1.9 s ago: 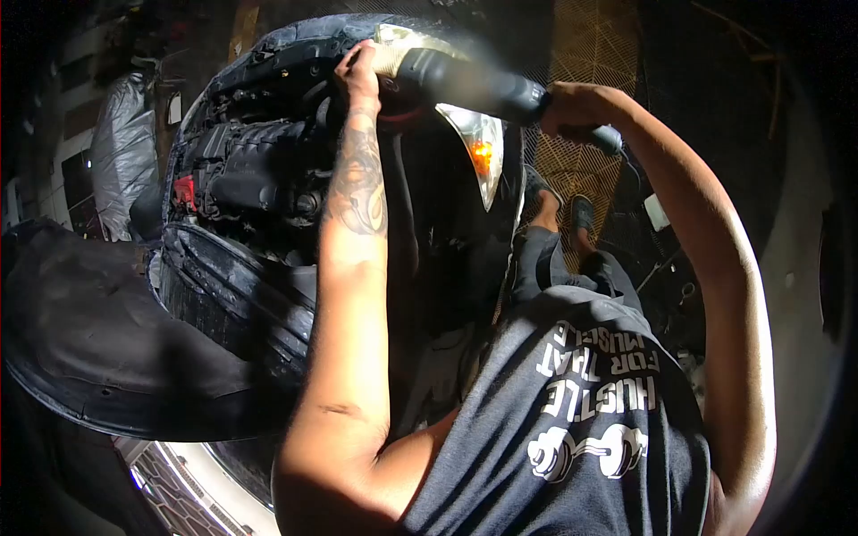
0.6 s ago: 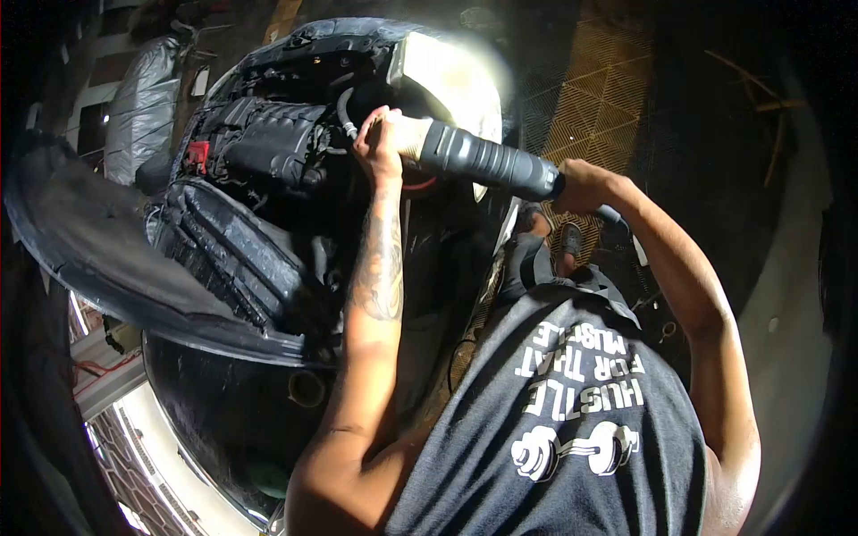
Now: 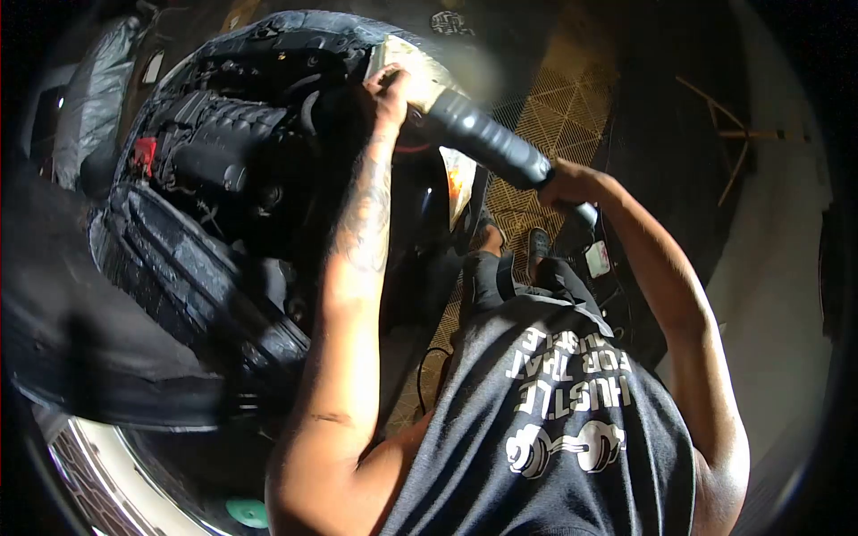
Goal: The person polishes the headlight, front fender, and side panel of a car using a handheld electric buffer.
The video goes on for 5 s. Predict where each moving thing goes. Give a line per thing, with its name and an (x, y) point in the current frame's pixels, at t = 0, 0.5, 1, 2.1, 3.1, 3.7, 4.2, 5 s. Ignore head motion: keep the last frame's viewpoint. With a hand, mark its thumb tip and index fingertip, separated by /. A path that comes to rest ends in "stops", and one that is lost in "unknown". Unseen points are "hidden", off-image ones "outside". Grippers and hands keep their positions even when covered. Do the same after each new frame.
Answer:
electric buffer polisher: (476, 131) (412, 258) (444, 227) (453, 235) (450, 235) (449, 229) (446, 234) (449, 215)
left hand: (402, 71)/(400, 65) (334, 245)/(324, 229) (396, 199)/(385, 183) (414, 213)/(401, 197) (409, 212)/(395, 194) (408, 206)/(393, 188) (396, 218)/(384, 196) (410, 185)/(399, 167)
right hand: (544, 203)/(548, 201) (487, 273)/(491, 257) (497, 257)/(492, 250) (507, 258)/(496, 246) (507, 258)/(495, 248) (508, 257)/(497, 243) (509, 253)/(492, 242) (507, 248)/(500, 239)

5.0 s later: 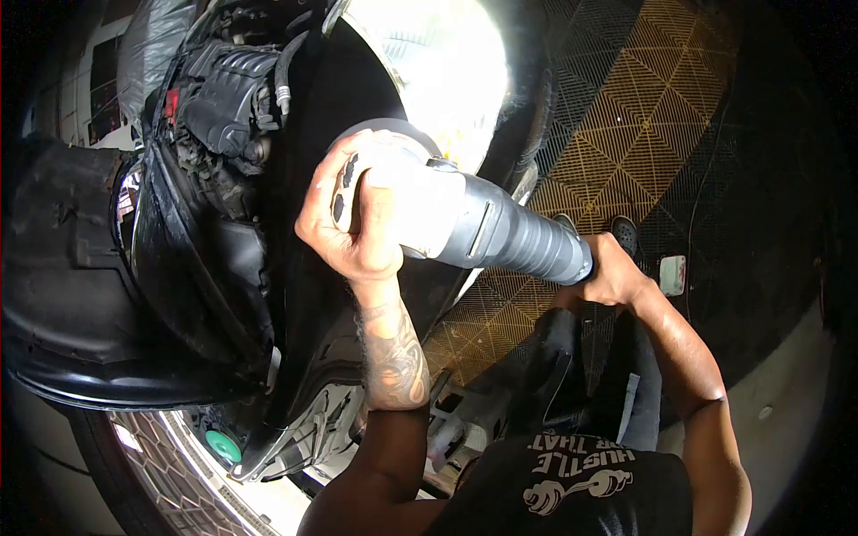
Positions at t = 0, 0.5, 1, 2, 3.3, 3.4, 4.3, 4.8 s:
electric buffer polisher: (476, 224) (476, 228) (466, 247) (473, 237) (467, 241) (465, 240) (452, 260) (422, 292)
left hand: (376, 173)/(358, 135) (375, 179)/(357, 140) (366, 213)/(345, 172) (378, 194)/(360, 152) (351, 203)/(339, 162) (342, 205)/(330, 162) (326, 227)/(318, 186) (290, 284)/(281, 241)
right hand: (574, 284)/(568, 263) (573, 286)/(569, 266) (565, 296)/(556, 269) (563, 294)/(557, 272) (571, 302)/(566, 277) (572, 302)/(567, 274) (573, 317)/(565, 289) (561, 329)/(550, 291)

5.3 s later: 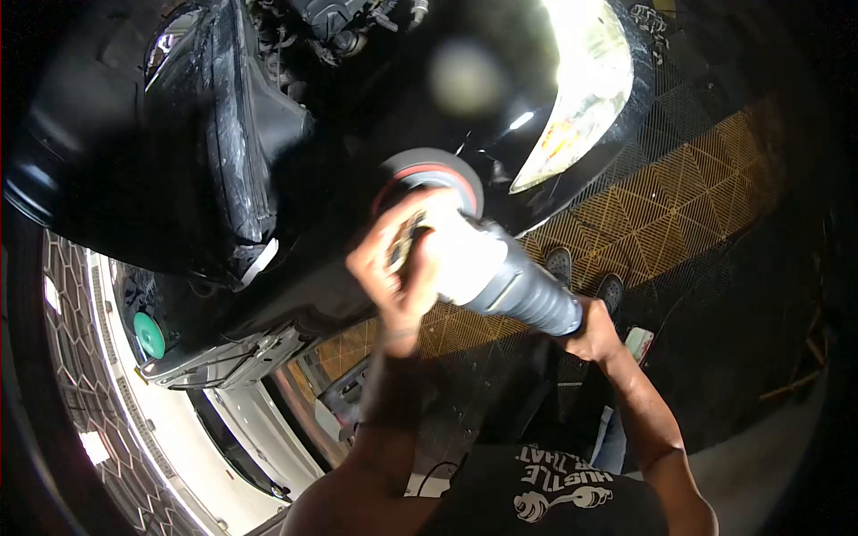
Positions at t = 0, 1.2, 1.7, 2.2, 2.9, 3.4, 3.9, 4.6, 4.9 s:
electric buffer polisher: (499, 275) (403, 327) (401, 329) (476, 303) (508, 279) (516, 267) (468, 310) (521, 278) (512, 272)
left hand: (429, 235)/(424, 192) (331, 367)/(304, 334) (315, 345)/(297, 324) (439, 308)/(424, 282) (512, 277)/(511, 260) (527, 278)/(531, 255) (421, 342)/(411, 294) (493, 289)/(501, 268) (477, 285)/(484, 254)
right hand: (554, 330)/(552, 309) (516, 346)/(499, 318) (503, 346)/(489, 307) (536, 328)/(526, 295) (541, 317)/(534, 290) (545, 316)/(537, 289) (527, 322)/(520, 296) (563, 306)/(556, 294) (567, 303)/(558, 287)

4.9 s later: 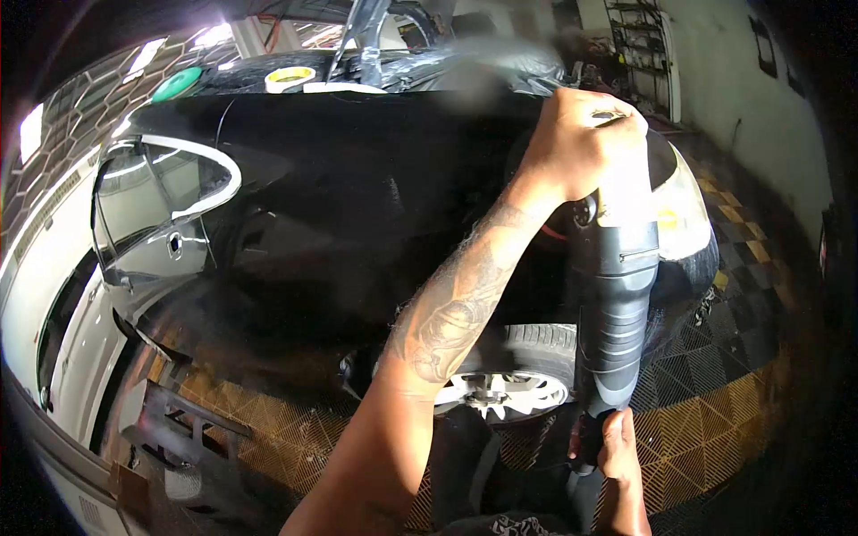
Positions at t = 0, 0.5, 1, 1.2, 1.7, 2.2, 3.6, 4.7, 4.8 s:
electric buffer polisher: (617, 261) (495, 249) (438, 266) (457, 269) (530, 273) (609, 276) (489, 265) (501, 261) (523, 263)
left hand: (638, 124)/(639, 132) (459, 90)/(498, 102) (417, 131)/(419, 113) (439, 139)/(447, 122) (537, 154)/(536, 129) (633, 168)/(639, 149) (491, 132)/(498, 118) (464, 109)/(480, 99) (516, 140)/(522, 109)
right hand: (614, 418)/(593, 412) (521, 421)/(515, 417) (496, 416)/(489, 396) (504, 425)/(500, 402) (549, 430)/(543, 420) (588, 429)/(572, 422) (506, 431)/(502, 407) (542, 440)/(530, 404) (554, 442)/(542, 406)

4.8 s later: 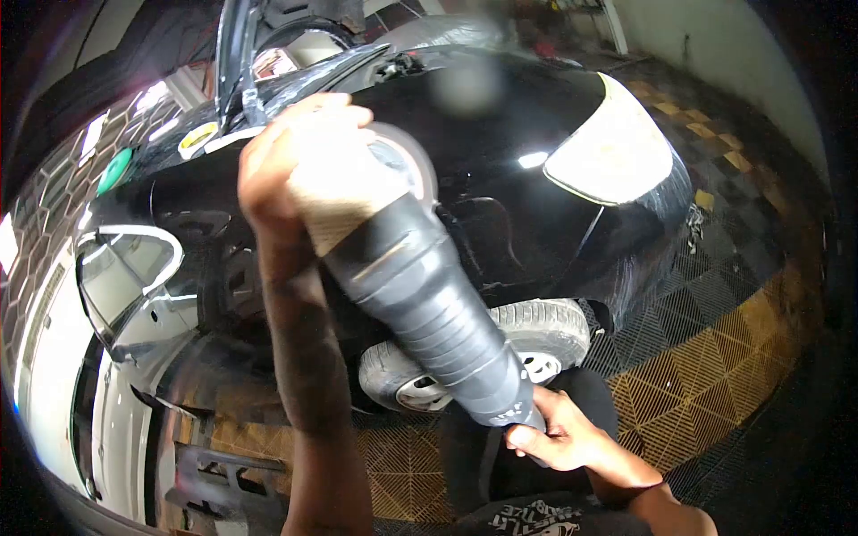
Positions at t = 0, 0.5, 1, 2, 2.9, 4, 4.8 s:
electric buffer polisher: (397, 272) (465, 223) (305, 282) (439, 302) (476, 321) (558, 311) (522, 326)
left hand: (336, 152)/(348, 111) (398, 64)/(438, 61) (242, 173)/(244, 143) (346, 181)/(378, 135) (406, 227)/(404, 183) (561, 213)/(564, 183) (500, 246)/(506, 214)
right hand: (506, 440)/(495, 400) (543, 414)/(528, 409) (423, 436)/(422, 397) (510, 442)/(506, 399) (533, 431)/(534, 402) (571, 414)/(574, 393) (544, 426)/(559, 391)

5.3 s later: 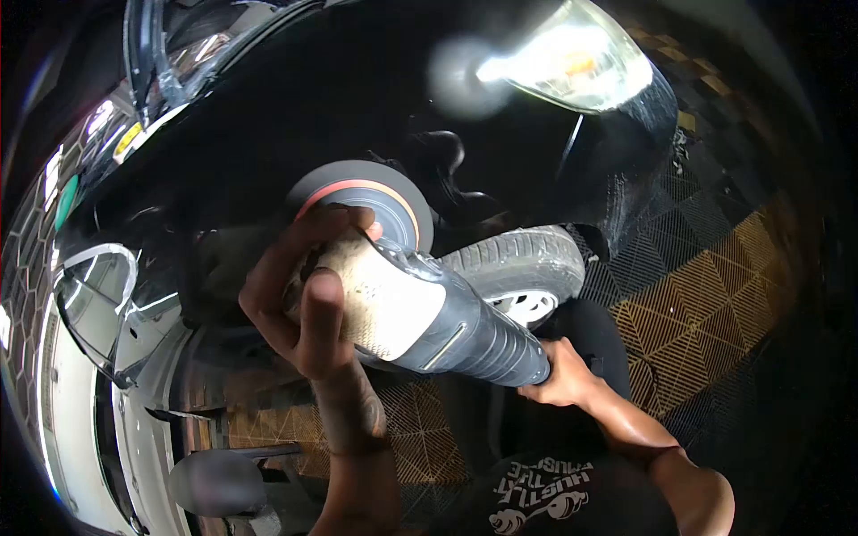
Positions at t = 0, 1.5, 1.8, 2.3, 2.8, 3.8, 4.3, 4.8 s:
electric buffer polisher: (432, 322) (625, 254) (611, 254) (452, 318) (468, 323) (515, 316) (510, 290) (505, 241)
left hand: (328, 270)/(342, 209) (635, 159)/(633, 124) (624, 142)/(617, 114) (367, 286)/(363, 225) (397, 271)/(401, 215) (494, 272)/(514, 227) (557, 302)/(572, 263) (597, 288)/(608, 255)
right hand: (521, 390)/(519, 360) (632, 362)/(634, 316) (612, 358)/(612, 315) (534, 386)/(536, 362) (552, 390)/(535, 346) (536, 382)/(538, 358) (517, 373)/(517, 356) (508, 374)/(501, 351)

